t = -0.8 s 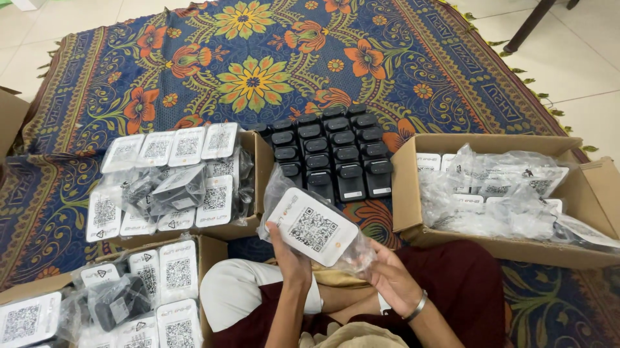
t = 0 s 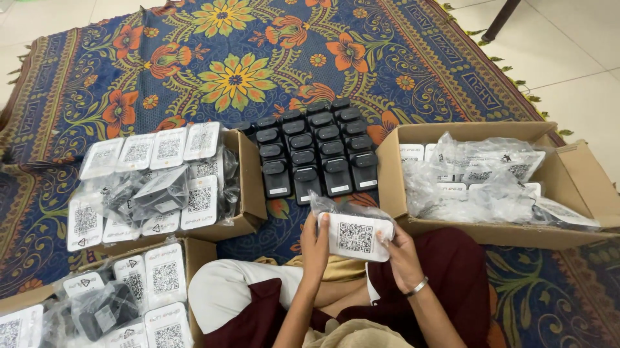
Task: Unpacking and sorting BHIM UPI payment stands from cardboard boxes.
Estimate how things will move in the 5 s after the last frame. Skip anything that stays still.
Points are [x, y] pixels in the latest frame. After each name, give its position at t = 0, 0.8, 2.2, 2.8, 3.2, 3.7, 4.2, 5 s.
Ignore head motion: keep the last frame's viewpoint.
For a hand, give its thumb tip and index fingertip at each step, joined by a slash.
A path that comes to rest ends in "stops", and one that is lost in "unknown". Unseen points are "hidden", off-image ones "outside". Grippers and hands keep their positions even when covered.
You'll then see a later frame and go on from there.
white QR payment stand with black base: [356, 237] [373, 221] hidden hidden [274, 197] stops
clear plastic bag: [347, 222] [244, 186] [250, 185] [256, 188] [263, 198] [350, 233] [530, 149] hidden
left hand: [326, 217]/[327, 214] [208, 207]/[206, 195] [217, 207]/[209, 193] [221, 205]/[213, 189] [225, 207]/[222, 188] [341, 239]/[346, 219] [383, 248]/[391, 231] [389, 238]/[397, 224]
right hand: [379, 234]/[376, 218] [391, 228]/[378, 222] [288, 204]/[281, 192] [288, 211]/[283, 199] [326, 223]/[328, 206] [365, 260]/[359, 216] [499, 160]/[543, 145] [397, 217]/[393, 209]

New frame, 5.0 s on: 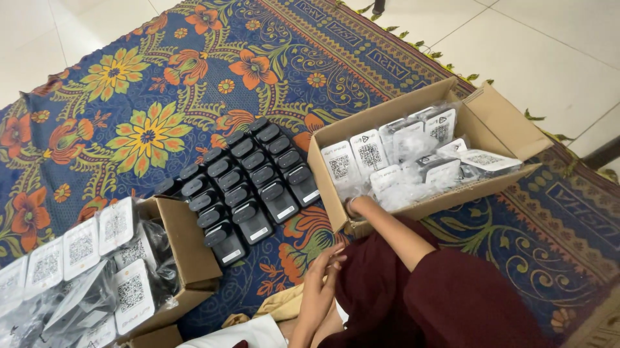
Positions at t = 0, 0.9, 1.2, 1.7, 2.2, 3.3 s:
left hand: [338, 262]/[341, 244] [335, 271]/[338, 249] [331, 268]/[333, 248] [326, 270]/[330, 249] [333, 254]/[338, 233] [311, 262]/[312, 241]
right hand: [359, 215]/[354, 208] [395, 183]/[392, 162] [369, 178]/[362, 160] [345, 196]/[344, 192] [365, 161]/[353, 152] [402, 157]/[413, 107]

